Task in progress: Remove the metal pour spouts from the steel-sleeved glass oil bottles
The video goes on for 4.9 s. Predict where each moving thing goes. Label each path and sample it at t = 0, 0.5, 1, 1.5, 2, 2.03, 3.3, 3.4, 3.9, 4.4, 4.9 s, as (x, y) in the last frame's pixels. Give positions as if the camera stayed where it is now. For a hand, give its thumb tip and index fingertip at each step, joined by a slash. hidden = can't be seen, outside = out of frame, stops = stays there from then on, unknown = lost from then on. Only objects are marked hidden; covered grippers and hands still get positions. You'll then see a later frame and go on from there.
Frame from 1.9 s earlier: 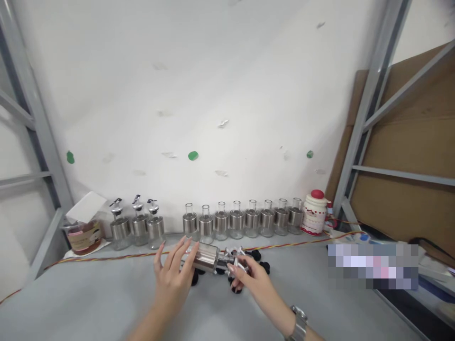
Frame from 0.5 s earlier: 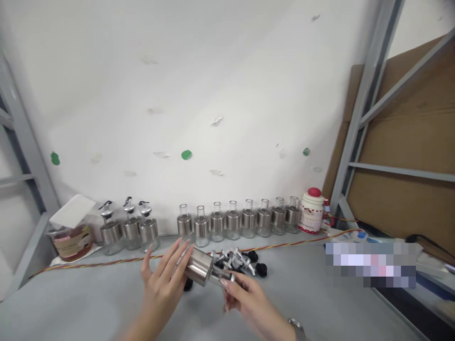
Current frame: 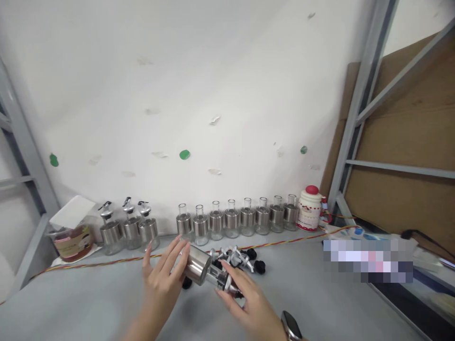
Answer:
steel-sleeved glass oil bottle: (196, 264) (196, 263) (194, 263) (177, 248) (158, 239) (159, 239) (166, 229) stops
metal pour spout: (230, 284) (233, 288) (228, 288) (232, 276) (232, 288) (232, 288) (229, 281) (230, 279) (221, 284) (216, 282) (217, 291)
black rubber stopper: (222, 278) (223, 281) (221, 280) (225, 273) (224, 284) (224, 284) (221, 283) (223, 279) (211, 290) (206, 287) (209, 294)
left hand: (184, 259)/(193, 247) (182, 259)/(194, 244) (181, 261)/(193, 246) (167, 256)/(174, 239) (169, 248)/(158, 245) (169, 249)/(157, 245) (170, 236)/(158, 232) (175, 237)/(169, 235) (220, 300)/(215, 289) (215, 292)/(209, 292) (217, 299)/(216, 299)
right hand: (223, 292)/(220, 262) (228, 274)/(229, 288) (225, 294)/(219, 265) (230, 273)/(224, 276) (227, 275)/(223, 284) (226, 276)/(222, 284) (228, 269)/(218, 281) (231, 266)/(220, 276) (230, 264)/(217, 274) (224, 282)/(220, 285) (226, 289)/(219, 289)

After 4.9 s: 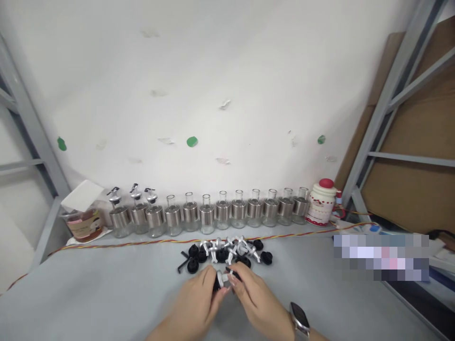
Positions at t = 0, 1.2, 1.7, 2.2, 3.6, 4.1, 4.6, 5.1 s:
metal pour spout: (224, 278) (223, 271) (224, 275) (196, 245) (227, 278) (221, 269) (225, 276) (232, 275)
black rubber stopper: (215, 281) (215, 276) (214, 279) (188, 254) (221, 279) (212, 269) (217, 277) (203, 259)
left hand: (224, 286)/(222, 286) (221, 279)/(217, 283) (225, 274)/(216, 293) (199, 250)/(193, 260) (225, 269)/(225, 285) (212, 266)/(214, 274) (217, 266)/(220, 283) (199, 250)/(204, 268)
right hand: (233, 277)/(225, 277) (232, 263)/(236, 282) (235, 261)/(236, 283) (248, 242)/(249, 256) (232, 269)/(235, 289) (233, 262)/(225, 262) (229, 270)/(231, 286) (235, 262)/(238, 284)

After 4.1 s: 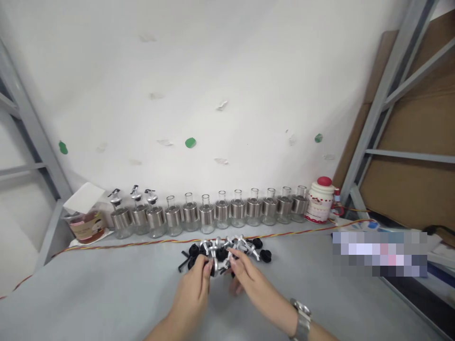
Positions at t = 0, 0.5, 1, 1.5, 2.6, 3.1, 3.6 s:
metal pour spout: (220, 267) (224, 274) (231, 273) (232, 268) (223, 285) (225, 295) (226, 293)
black rubber stopper: (211, 267) (216, 275) (202, 258) (181, 258) stops
left hand: (211, 264)/(214, 272) (217, 264)/(219, 281) (199, 249)/(204, 266) (183, 246)/(182, 249) (221, 294)/(221, 291) (226, 302)/(224, 302) (228, 303)/(229, 300)
right hand: (232, 260)/(224, 261) (227, 268)/(230, 284) (234, 260)/(237, 281) (233, 255)/(235, 276) (228, 281)/(223, 269) (228, 281)/(224, 285) (230, 276)/(226, 292)

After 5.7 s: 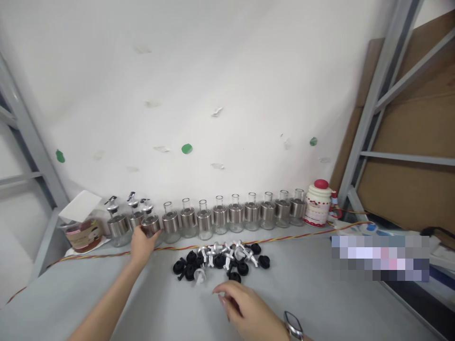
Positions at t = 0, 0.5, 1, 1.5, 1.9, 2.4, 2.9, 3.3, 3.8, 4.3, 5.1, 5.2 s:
steel-sleeved glass oil bottle: hidden (180, 238) (195, 266) (196, 271) (197, 265) (153, 239) (148, 233) (153, 228) (155, 222) stops
metal pour spout: hidden (219, 257) (222, 306) (220, 323) (230, 291) (230, 309) (231, 303) (228, 298) (228, 295) (233, 276) (212, 278) (211, 280)
black rubber stopper: hidden (209, 251) (217, 293) (217, 301) (224, 283) (223, 293) (224, 287) (225, 283) (226, 280) (228, 271) hidden hidden
right hand: (223, 298)/(214, 296) (239, 256)/(222, 273) (221, 290)/(216, 302) (216, 308)/(217, 327) (221, 295)/(226, 297) (219, 303)/(225, 307) (223, 294)/(226, 295) (225, 288)/(224, 292) (225, 282)/(221, 291) (240, 259)/(236, 281) (222, 289)/(215, 268) (222, 300)/(214, 273)

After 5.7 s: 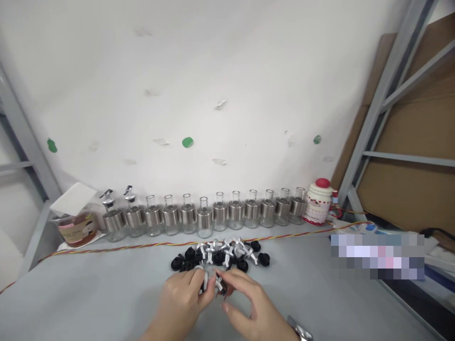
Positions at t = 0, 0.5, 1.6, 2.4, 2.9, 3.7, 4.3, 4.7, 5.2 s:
metal pour spout: (213, 281) (211, 278) (193, 250) (224, 284) (220, 278) (231, 268) (223, 277) (219, 271) (220, 276)
black rubber stopper: hidden hidden hidden (216, 286) (212, 277) (188, 256) stops
left hand: (210, 275)/(203, 289) (209, 273)/(203, 285) (189, 243)/(195, 266) (216, 279)/(218, 294) (213, 260)/(214, 282) (194, 252)/(187, 255) (223, 290)/(225, 274) (222, 269)/(220, 266) (222, 270)/(223, 274)
right hand: (227, 307)/(215, 274) (224, 279)/(214, 273) (238, 251)/(234, 243) (225, 272)/(221, 289) (225, 276)/(223, 288) (234, 258)/(233, 278) (231, 265)/(219, 267) (233, 265)/(224, 254) (230, 278)/(221, 275)

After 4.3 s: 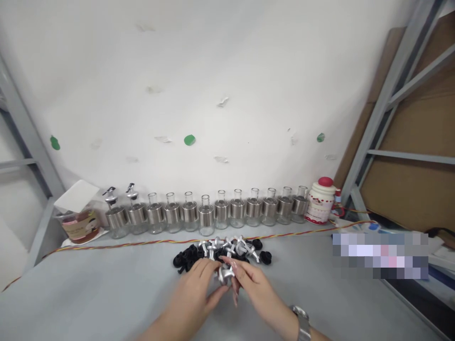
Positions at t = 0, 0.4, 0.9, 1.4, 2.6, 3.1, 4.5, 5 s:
metal pour spout: (225, 274) (223, 267) (224, 273) (224, 278) (228, 278) (231, 285) (196, 251) (197, 262)
left hand: (225, 287)/(227, 271) (224, 265)/(222, 262) (224, 266)/(225, 271) (225, 269)/(227, 278) (232, 281)/(229, 293) (234, 288)/(237, 301) (201, 252)/(200, 247) (188, 241)/(184, 225)
right hand: (233, 262)/(221, 264) (235, 262)/(226, 251) (232, 275)/(223, 272) (232, 275)/(225, 272) (236, 283)/(221, 266) (236, 290)/(221, 286) (245, 251)/(235, 243) (243, 254)/(245, 256)

